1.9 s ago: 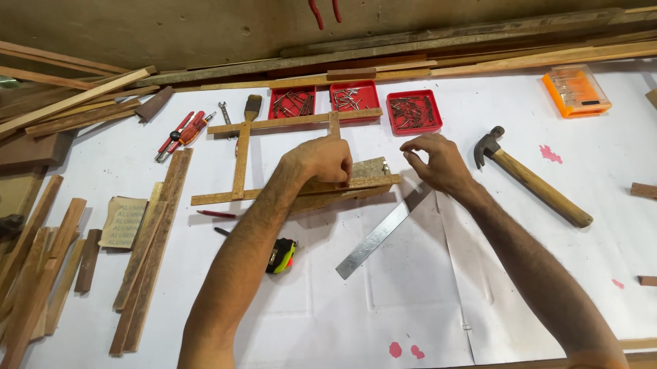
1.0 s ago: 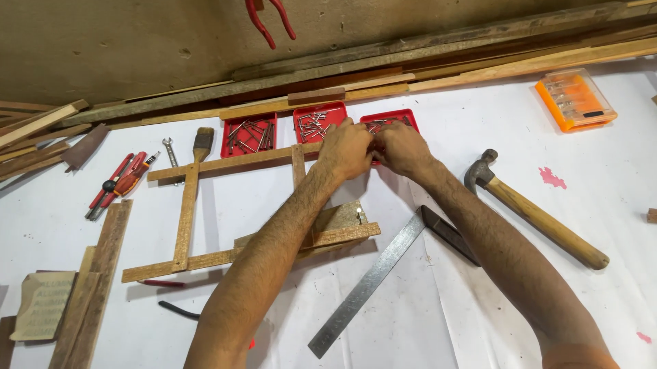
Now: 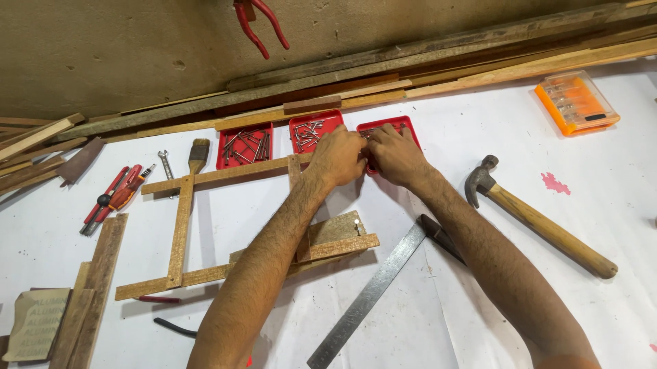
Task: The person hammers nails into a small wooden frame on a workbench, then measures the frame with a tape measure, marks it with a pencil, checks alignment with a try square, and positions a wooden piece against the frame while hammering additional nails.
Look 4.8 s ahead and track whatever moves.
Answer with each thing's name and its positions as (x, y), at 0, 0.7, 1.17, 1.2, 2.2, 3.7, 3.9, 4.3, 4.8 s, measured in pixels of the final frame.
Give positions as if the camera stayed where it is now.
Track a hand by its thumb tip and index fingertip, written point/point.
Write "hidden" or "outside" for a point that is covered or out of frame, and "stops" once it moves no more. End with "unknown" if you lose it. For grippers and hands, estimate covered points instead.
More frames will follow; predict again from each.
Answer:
steel try square with dark handle: (382, 281) (382, 281) (382, 281) (382, 281) (382, 281) (381, 264) (355, 244) (331, 213) (328, 204)
small metal nail: hidden hidden hidden hidden (374, 147) (291, 233) (280, 195) hidden hidden
left hand: (362, 163)/(357, 158) (361, 167)/(358, 158) (359, 165)/(361, 157) (359, 165)/(361, 157) (374, 158)/(370, 150) (299, 236)/(293, 235) (286, 201)/(279, 200) (292, 172)/(286, 171) (298, 174)/(294, 172)
right hand: (372, 161)/(373, 150) (374, 162)/(375, 148) (375, 156)/(373, 147) (374, 157)/(373, 144) (380, 145)/(375, 145) (428, 222)/(434, 213) (378, 187)/(378, 173) (345, 157)/(342, 153) (332, 152)/(329, 146)

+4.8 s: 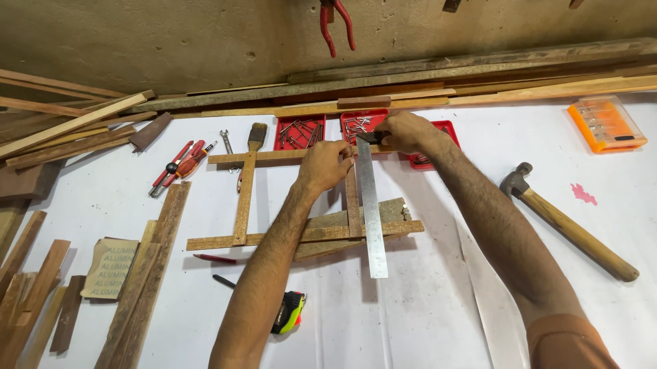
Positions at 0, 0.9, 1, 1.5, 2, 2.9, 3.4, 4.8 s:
steel try square with dark handle: (369, 195) (366, 197) (366, 197) (364, 200) (365, 193) (364, 194) (363, 191) (381, 188)
left hand: (352, 161)/(348, 160) (354, 162)/(348, 159) (353, 162)/(348, 159) (356, 181)/(350, 178) (359, 233)/(356, 225) (352, 234)/(352, 226) stops
right hand: (383, 145)/(380, 140) (373, 147)/(368, 137) (372, 146)/(369, 138) (367, 179)/(361, 161) (371, 228)/(365, 218) (357, 226)/(358, 224) (359, 228)/(357, 219) (376, 175)/(380, 181)

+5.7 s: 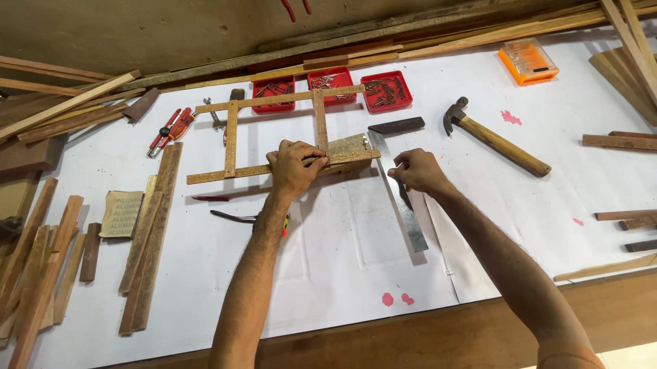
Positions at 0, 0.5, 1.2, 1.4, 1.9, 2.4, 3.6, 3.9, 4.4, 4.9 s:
small wooden frame: (277, 133) (277, 132) (298, 128) (310, 125) (320, 124) (324, 124) (320, 124) stops
claw hammer with wooden handle: (492, 139) (492, 139) (492, 139) (492, 139) (492, 139) (501, 141) (433, 134) (412, 151) stops
left hand: (328, 162)/(323, 160) (327, 160)/(323, 158) (347, 156)/(344, 154) (360, 154)/(356, 152) (370, 154)/(366, 151) stops
right hand: (390, 173)/(398, 165) (374, 169)/(379, 152) (387, 159)/(389, 147) (399, 157)/(400, 147) (413, 154)/(415, 141) (457, 137)/(465, 121) (422, 136)/(419, 131) (399, 146)/(403, 153) (400, 144)/(402, 146) (399, 144)/(402, 142)

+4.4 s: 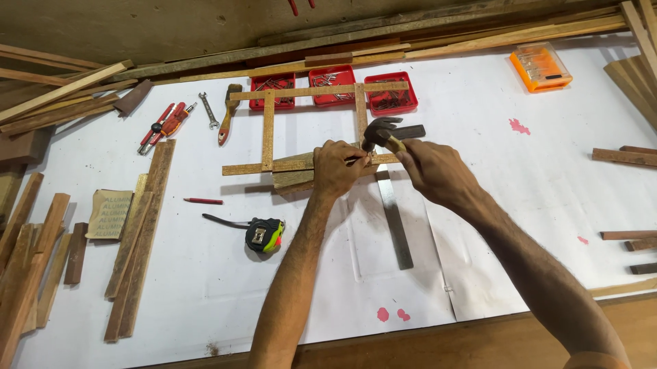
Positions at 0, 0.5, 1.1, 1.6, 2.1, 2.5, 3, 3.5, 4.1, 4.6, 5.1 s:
claw hammer with wooden handle: (413, 159) (414, 159) (417, 163) (417, 166) (415, 167) (421, 157) (423, 153) (416, 160) (415, 171) (453, 158) (478, 167)
left hand: (370, 161)/(365, 160) (370, 160)/(365, 158) (369, 160)/(366, 154) (370, 169)/(365, 155) (369, 169)/(366, 151) (362, 166)/(366, 150) (362, 166)/(368, 149) (363, 166)/(366, 152) (364, 166)/(363, 156) (365, 167)/(367, 149) (369, 172)/(358, 148)
right hand: (400, 155)/(403, 156) (400, 155)/(403, 152) (402, 158)/(403, 158) (401, 165)/(406, 167) (399, 166)/(402, 164) (402, 155)/(404, 137) (405, 151)/(409, 134) (400, 161)/(402, 144) (398, 170)/(403, 165) (437, 152)/(439, 141) (452, 156)/(460, 142)

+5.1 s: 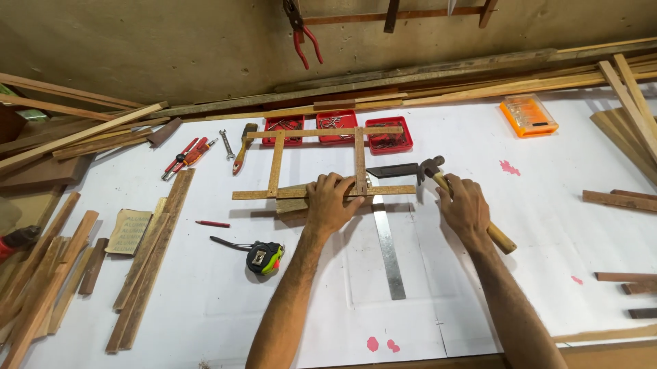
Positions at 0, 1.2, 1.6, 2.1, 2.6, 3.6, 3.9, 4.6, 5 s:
small wooden frame: (319, 163) (313, 161) (311, 162) (313, 162) (312, 168) (282, 184) (274, 200) (282, 199) (316, 196)
steel try square with dark handle: (383, 227) (383, 227) (383, 227) (383, 227) (383, 227) (383, 227) (386, 220) (404, 198) (446, 199)
left hand: (362, 202)/(353, 180) (362, 202)/(352, 187) (360, 203)/(351, 190) (360, 202)/(351, 190) (361, 207)/(349, 192) (349, 186)/(350, 170) (332, 190)/(319, 175) (343, 205)/(333, 181) (425, 215)/(433, 182)
right hand: (439, 191)/(446, 178) (378, 201)/(379, 184) (365, 194)/(371, 190) (367, 193)/(372, 188) (370, 199)/(375, 191) (383, 185)/(391, 165) (379, 226)/(395, 222) (406, 206)/(418, 201) (453, 212)/(468, 204)

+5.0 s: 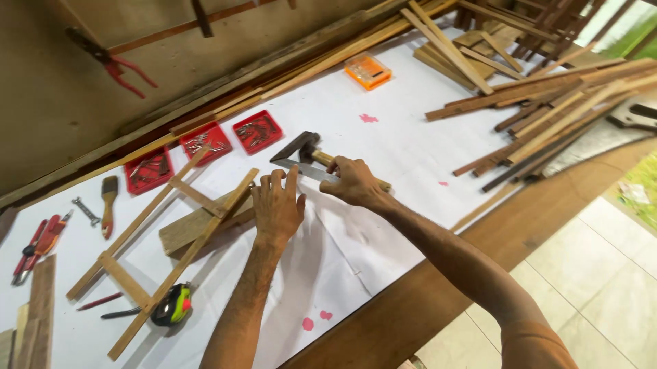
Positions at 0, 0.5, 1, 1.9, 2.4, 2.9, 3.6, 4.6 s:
small wooden frame: (162, 242) (162, 242) (162, 242) (162, 242) (162, 242) (162, 242) (146, 277) (177, 233)
steel try square with dark handle: (318, 175) (382, 170) (399, 168) (400, 160) (397, 160) (414, 163) stops
thick wooden block: (208, 222) (208, 222) (208, 222) (208, 222) (208, 222) (208, 222) (213, 241) (240, 210)
left hand: (304, 199)/(294, 168) (377, 182)/(379, 152) (398, 178)/(401, 152) (396, 169)/(397, 148) (395, 163)/(393, 149) (351, 174)/(352, 161) (208, 266)/(189, 270) (251, 220)/(236, 225)
right hand: (323, 185)/(334, 172) (398, 183)/(409, 171) (418, 182)/(429, 173) (411, 165)/(423, 158) (412, 162)/(413, 156) (356, 180)/(355, 168) (260, 235)/(251, 185) (279, 232)/(287, 200)

